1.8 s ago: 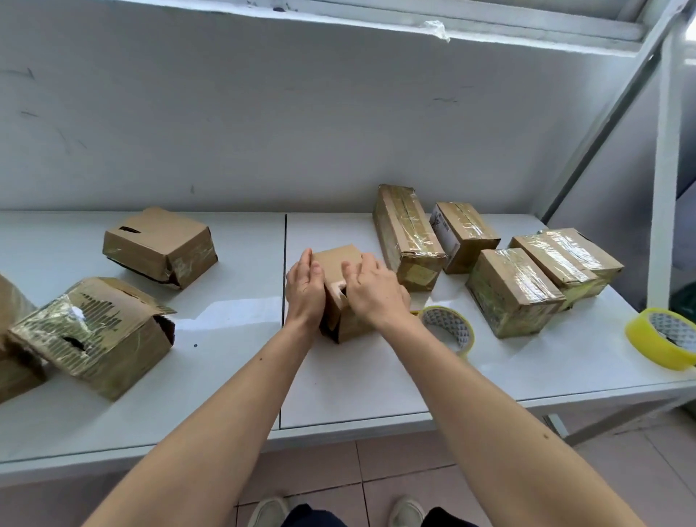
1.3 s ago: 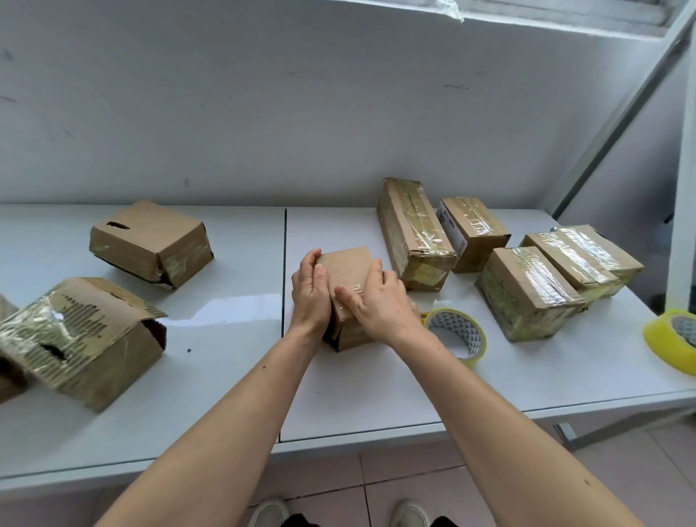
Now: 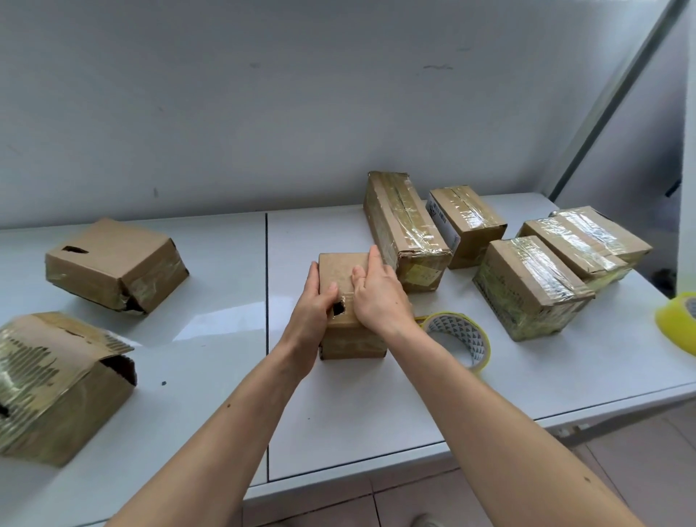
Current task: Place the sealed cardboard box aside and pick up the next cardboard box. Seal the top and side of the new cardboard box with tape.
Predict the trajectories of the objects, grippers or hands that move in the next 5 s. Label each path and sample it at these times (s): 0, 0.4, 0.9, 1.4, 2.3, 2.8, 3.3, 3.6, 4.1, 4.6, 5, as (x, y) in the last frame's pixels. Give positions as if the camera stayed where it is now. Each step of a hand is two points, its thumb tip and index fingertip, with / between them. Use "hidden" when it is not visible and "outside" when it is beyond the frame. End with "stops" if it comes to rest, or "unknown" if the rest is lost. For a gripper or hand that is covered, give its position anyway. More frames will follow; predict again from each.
small brown cardboard box: (350, 305) (349, 306) (348, 306) (348, 307) (365, 291) (367, 289) (367, 285) (369, 284) (357, 281) stops
yellow tape roll: (455, 343) (455, 343) (455, 343) (455, 343) (455, 343) (455, 343) (455, 343) (455, 343) (457, 347) (471, 291) (469, 289)
left hand: (336, 286)/(323, 260) (334, 280)/(316, 253) (332, 273)/(319, 252) (328, 257)/(316, 244) (339, 241)/(348, 239) (332, 241)/(345, 245) (354, 268)/(342, 242) (345, 249)/(352, 244) (427, 253)/(426, 241) (438, 271)/(452, 272) (442, 249)/(442, 240)
right hand: (360, 261)/(376, 240) (359, 263)/(375, 242) (361, 263)/(377, 242) (359, 262)/(376, 241) (352, 260)/(389, 229) (349, 264)/(388, 230) (368, 261)/(394, 236) (428, 268)/(431, 269) (471, 323)/(476, 312) (474, 278)/(489, 279) (460, 275)/(457, 254)

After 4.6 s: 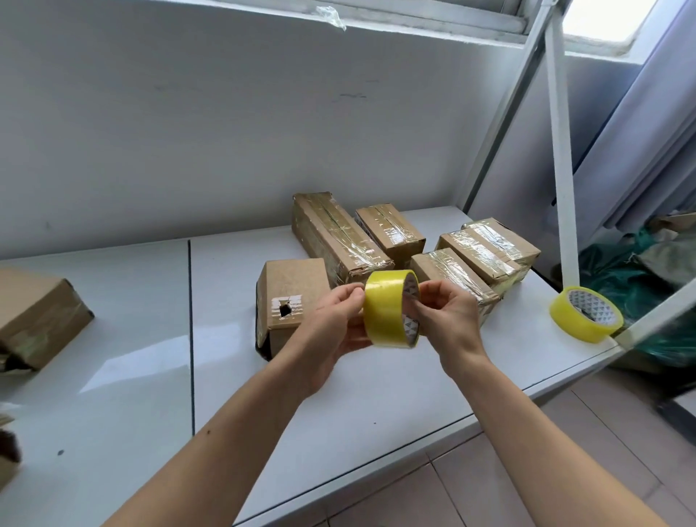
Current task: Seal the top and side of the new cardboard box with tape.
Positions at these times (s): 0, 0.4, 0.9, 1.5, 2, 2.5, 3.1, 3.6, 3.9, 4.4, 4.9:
small brown cardboard box: (291, 305) (291, 305) (291, 305) (291, 305) (291, 305) (288, 319) (282, 335) (283, 332) (271, 339) (280, 334) (282, 330)
yellow tape roll: (391, 309) (387, 309) (374, 330) (288, 425) (207, 406) (217, 390) (217, 397) (231, 408) (234, 411) (224, 433) (236, 426)
left hand: (362, 292)/(376, 291) (363, 270)/(364, 261) (375, 344)/(355, 279) (319, 349)/(310, 337) (250, 343)/(244, 368) (256, 325)/(248, 364) (248, 340)/(256, 360) (255, 360)/(263, 369) (262, 360)/(267, 377) (255, 367)/(256, 383) (259, 378)/(273, 374)
right hand: (396, 294)/(410, 294) (379, 296)/(377, 274) (366, 306)/(365, 293) (310, 247)/(317, 253) (294, 238)/(300, 250) (301, 251)/(307, 260) (261, 268)/(285, 282) (268, 259)/(287, 281) (270, 274)/(277, 270) (272, 317)/(278, 290) (290, 328)/(298, 293)

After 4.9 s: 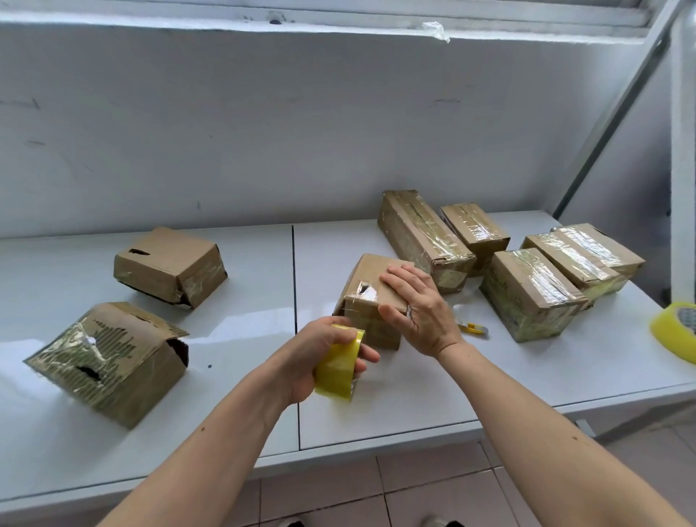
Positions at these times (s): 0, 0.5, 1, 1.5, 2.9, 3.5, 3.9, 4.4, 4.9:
yellow tape roll: (339, 363) (366, 368) (357, 368) (366, 393) (371, 396) (363, 388) (351, 392) (350, 416) (314, 359)
yellow utility knife: (463, 327) hidden hidden hidden (408, 341) (408, 341) (367, 297) (365, 295) (441, 291)
left hand: (356, 332)/(367, 331) (382, 329)/(379, 330) (374, 307)/(382, 336) (386, 355)/(383, 357) (404, 366)/(385, 357) (391, 363)/(373, 352) (386, 364)/(367, 351) (378, 388)/(380, 389) (342, 329)/(312, 319)
right hand: (381, 298)/(386, 273) (395, 272)/(388, 260) (394, 270)/(387, 261) (371, 312)/(387, 268) (417, 338)/(429, 344) (416, 319)/(424, 333) (349, 318)/(362, 290) (351, 321)/(371, 298) (450, 292)/(439, 298)

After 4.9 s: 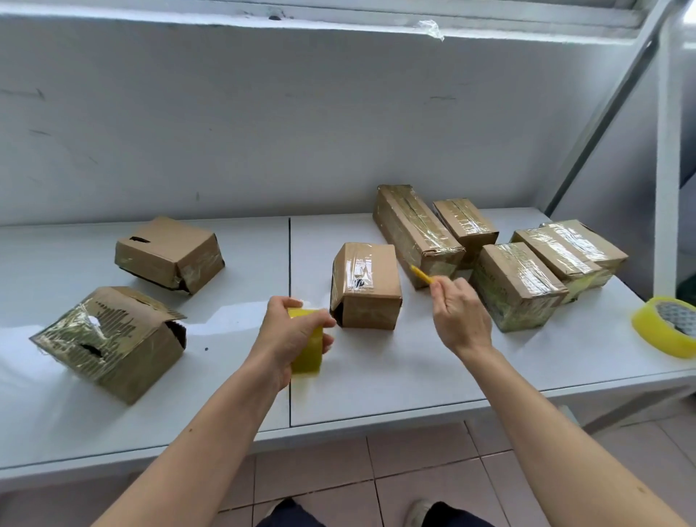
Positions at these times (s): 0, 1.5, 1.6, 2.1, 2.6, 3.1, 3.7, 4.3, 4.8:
small brown cardboard box: (367, 285) (367, 285) (367, 285) (367, 285) (367, 285) (366, 281) (360, 280) (356, 269) (356, 263)
yellow tape roll: (306, 342) (334, 329) (345, 326) (365, 352) (364, 340) (363, 340) (348, 341) (352, 336) (341, 321)
yellow utility knife: (428, 280) (426, 308) stops
left hand: (333, 314)/(305, 305) (356, 291)/(326, 271) (368, 310)/(345, 274) (383, 313)/(382, 326) (376, 295)/(377, 310) (375, 301)/(378, 311) (362, 319)/(374, 321) (360, 300)/(362, 302) (356, 285)/(354, 286)
right hand: (438, 282)/(428, 288) (349, 227)/(355, 232) (355, 230)/(362, 238) (364, 223)/(368, 227) (353, 232)/(359, 235) (354, 213)/(359, 233) (377, 318)/(366, 254) (374, 253)/(366, 240) (371, 227)/(358, 260)

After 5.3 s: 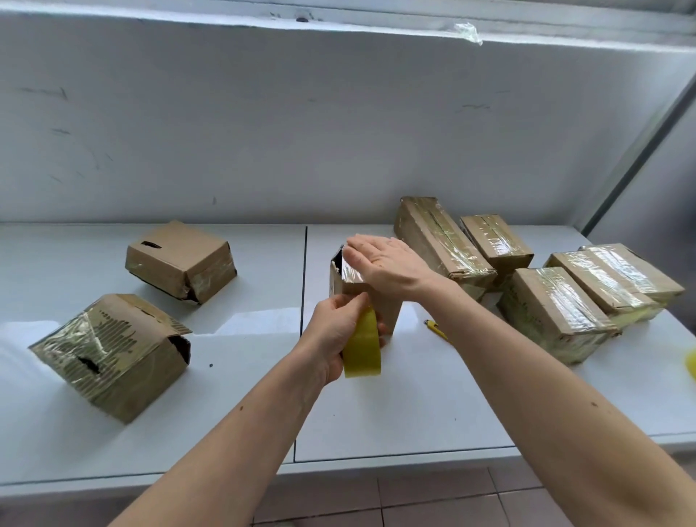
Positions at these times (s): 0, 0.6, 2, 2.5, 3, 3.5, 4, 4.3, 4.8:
small brown cardboard box: (368, 288) (375, 284) (359, 301) (359, 303) (363, 293) (366, 279) (366, 286) (366, 291) (374, 288)
yellow tape roll: (362, 341) (355, 340) (344, 370) (341, 372) (336, 366) (344, 373) (355, 355) (355, 349) (356, 360)
left hand: (375, 296)/(377, 302) (372, 307)/(368, 301) (355, 320)/(363, 338) (352, 336)/(365, 343) (351, 328)/(350, 329) (354, 324)/(357, 325) (364, 307)/(364, 302) (368, 310)/(366, 305) (372, 318)/(363, 303)
right hand: (345, 251)/(347, 240) (379, 287)/(377, 244) (362, 239)/(364, 235) (351, 280)/(360, 243) (377, 299)/(379, 260) (387, 257)/(376, 265) (383, 243)/(385, 228) (337, 241)/(351, 248) (405, 235)/(402, 233)

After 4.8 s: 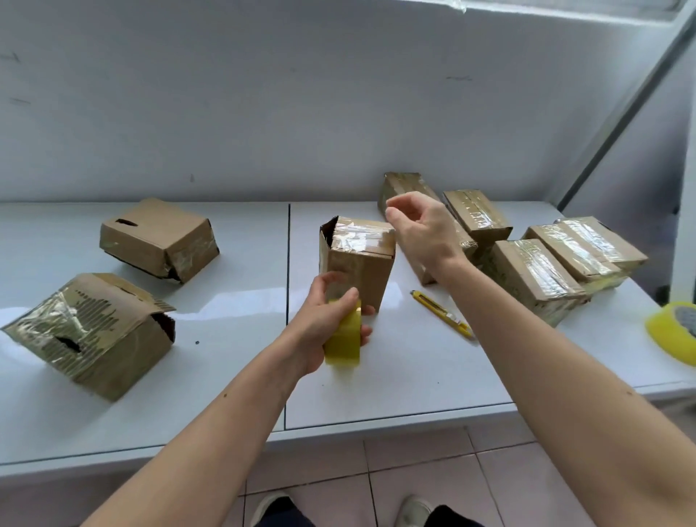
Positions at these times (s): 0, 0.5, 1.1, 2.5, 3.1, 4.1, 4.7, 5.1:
small brown cardboard box: (358, 263) (358, 263) (358, 263) (360, 266) (365, 261) (362, 269) (376, 319) (377, 327)
yellow tape roll: (344, 331) (349, 327) (349, 327) (333, 336) (325, 335) (301, 297) (304, 305) (304, 313)
yellow utility knife: (443, 314) (436, 294) (384, 280) (358, 242) (441, 258) (424, 330) hidden hidden
left hand: (358, 291)/(349, 276) (360, 287)/(354, 275) (365, 293)/(353, 283) (354, 305)/(350, 302) (338, 298)/(336, 301) (302, 257)/(302, 260) (344, 295)/(315, 280) (350, 309)/(321, 282)
right hand: (390, 208)/(386, 207) (429, 291)/(434, 296) (394, 284)/(401, 285) (334, 256)/(369, 242) (416, 252)/(435, 259) (348, 223)/(352, 220) (366, 255)/(363, 249) (353, 255)/(370, 271)

